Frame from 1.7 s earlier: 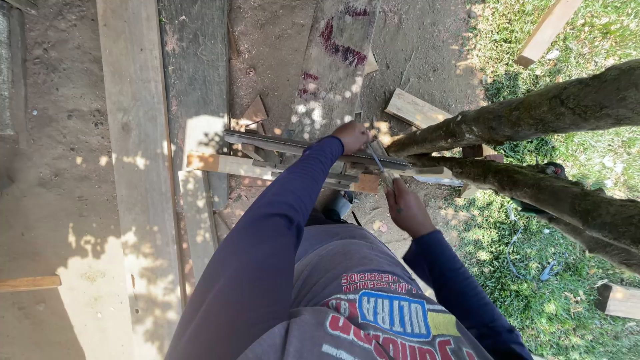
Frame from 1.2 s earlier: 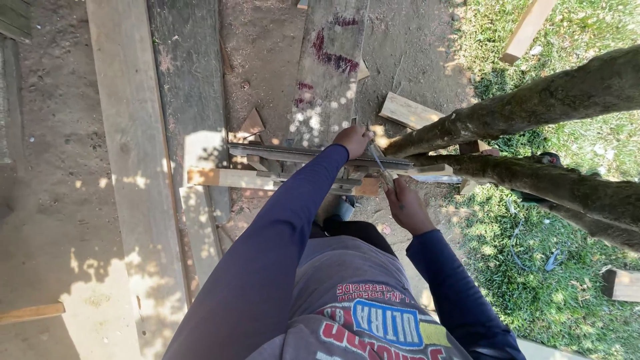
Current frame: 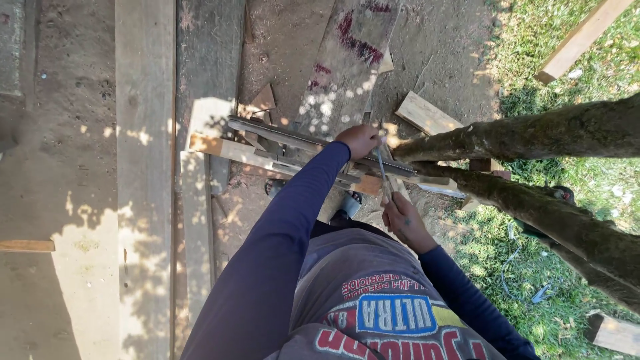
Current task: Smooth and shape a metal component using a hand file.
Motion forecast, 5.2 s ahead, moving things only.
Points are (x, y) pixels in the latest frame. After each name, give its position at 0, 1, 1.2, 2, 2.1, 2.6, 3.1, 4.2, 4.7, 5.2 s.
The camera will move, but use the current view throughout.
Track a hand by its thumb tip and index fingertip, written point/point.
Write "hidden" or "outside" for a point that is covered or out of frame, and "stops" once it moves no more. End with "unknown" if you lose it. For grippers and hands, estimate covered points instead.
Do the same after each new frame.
left hand: (386, 139)/(372, 147) (382, 140)/(376, 147) (382, 140)/(374, 146) (375, 138)/(369, 140) (374, 133)/(370, 134) (385, 153)/(373, 152) (377, 134)/(370, 138) (385, 141)/(375, 139) (385, 145)/(377, 148) (389, 149)/(379, 149)

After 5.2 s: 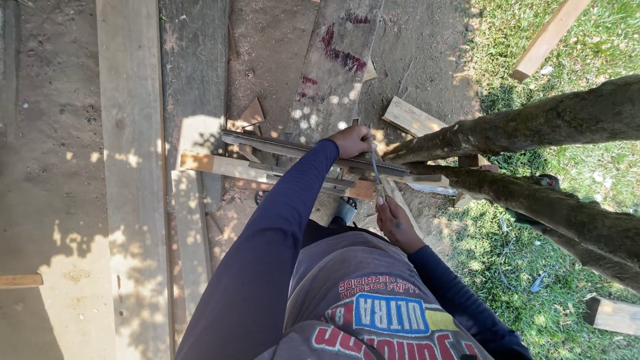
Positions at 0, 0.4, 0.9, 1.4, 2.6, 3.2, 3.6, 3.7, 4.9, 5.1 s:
left hand: (376, 146)/(366, 147) (377, 150)/(370, 150) (376, 138)/(367, 143) (378, 155)/(367, 153) (377, 134)/(370, 139) (381, 138)/(373, 140) (382, 146)/(375, 148) (379, 138)/(375, 141) stops
right hand: (379, 199)/(378, 212) (379, 202)/(378, 215) (381, 192)/(379, 206) (379, 208)/(376, 219) (383, 186)/(382, 202) (382, 190)/(381, 206) (382, 199)/(382, 212) (381, 190)/(380, 202) stops

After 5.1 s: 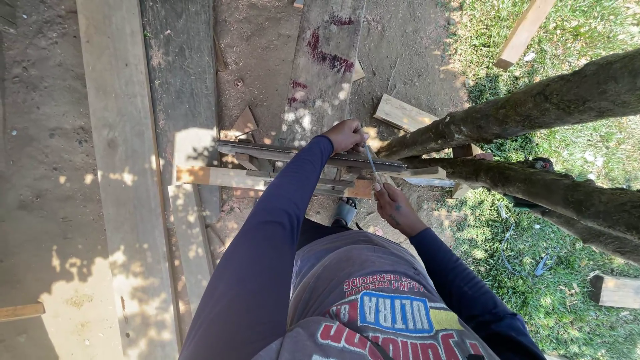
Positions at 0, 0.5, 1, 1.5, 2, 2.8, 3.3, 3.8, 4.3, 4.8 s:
metal hand file with wooden handle: (372, 163) (374, 172) (375, 182) (368, 164) (370, 174) (367, 166) (372, 177) (370, 167) (377, 180) (373, 166)
left hand: (369, 135)/(361, 137) (373, 145)/(363, 148) (372, 156)/(361, 156) (364, 138)/(358, 141) (366, 148)/(358, 147) (360, 139)/(357, 140) (369, 155)/(361, 153) (364, 139)/(360, 140) (375, 157)/(365, 154) (366, 135)/(360, 137)
right hand: (376, 185)/(379, 200) (378, 197)/(383, 206) (380, 206)/(385, 215) (373, 189)/(379, 202) (374, 198)/(378, 205) (372, 186)/(375, 201) (376, 204)/(381, 217) (376, 187)/(378, 203) (382, 205)/(384, 218) (376, 183)/(379, 199)

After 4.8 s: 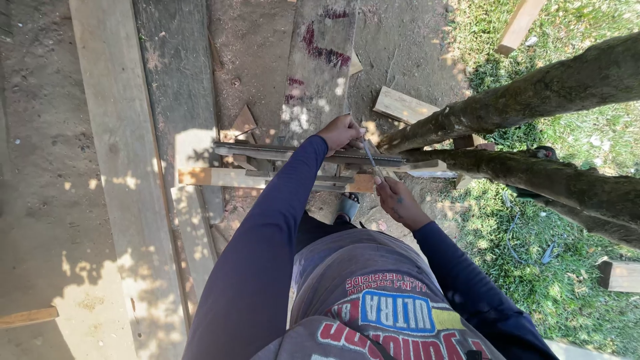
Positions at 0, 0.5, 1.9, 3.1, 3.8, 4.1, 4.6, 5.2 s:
metal hand file with wooden handle: (372, 161) (372, 160) (371, 163) (378, 176) (372, 158) (374, 165) (372, 161) (367, 157)
left hand: (364, 129)/(358, 132) (367, 134)/(360, 135) (366, 136)/(359, 138) (370, 153)/(359, 150) (362, 134)/(358, 134) (367, 141)/(362, 140) (362, 137)/(358, 136) (354, 130)/(351, 131)
right hand: (376, 178)/(379, 195) (376, 183)/(380, 199) (376, 183)/(380, 198) (386, 199)/(390, 215) (379, 180)/(384, 196) (380, 188)/(384, 201) (379, 183)/(386, 198) (372, 177)/(379, 186)

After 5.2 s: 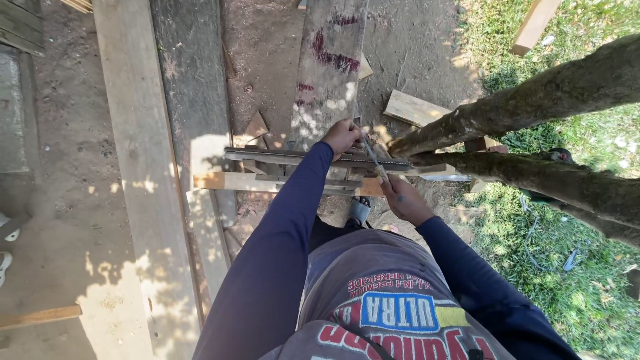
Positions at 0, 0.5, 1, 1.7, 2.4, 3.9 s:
metal hand file with wooden handle: (375, 159) (379, 165) (377, 165) (372, 161) (378, 163) (385, 180)
left hand: (363, 133)/(360, 133) (371, 138)/(366, 138) (369, 137)/(363, 138) (358, 136)/(356, 135) (369, 137)/(363, 137) (382, 153)/(375, 155)
right hand: (380, 179)/(387, 188) (386, 187)/(391, 196) (384, 185)/(392, 203) (381, 178)/(386, 193) (388, 181)/(392, 198) (391, 203)/(402, 215)

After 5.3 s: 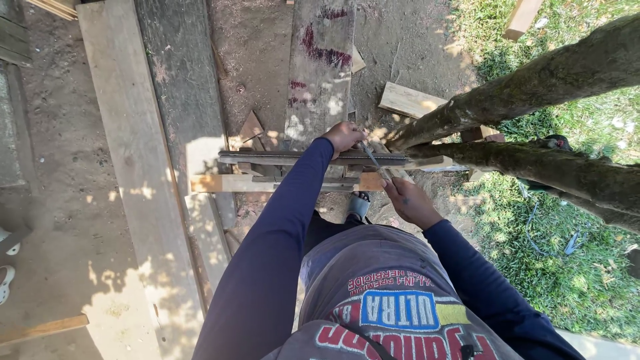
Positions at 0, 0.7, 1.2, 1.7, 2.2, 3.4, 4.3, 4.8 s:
left hand: (366, 137)/(363, 140) (369, 138)/(366, 142) (372, 149)/(363, 154) (359, 130)/(358, 134) (359, 132)/(355, 137) (361, 141)/(353, 148) (356, 132)/(347, 139) (355, 133)/(346, 139)
right hand: (384, 182)/(395, 195) (387, 188)/(397, 196) (389, 198)/(399, 208) (380, 178)/(390, 192) (377, 180)/(390, 193) (379, 189)/(390, 200) (375, 180)/(386, 191) (373, 181)/(386, 194)

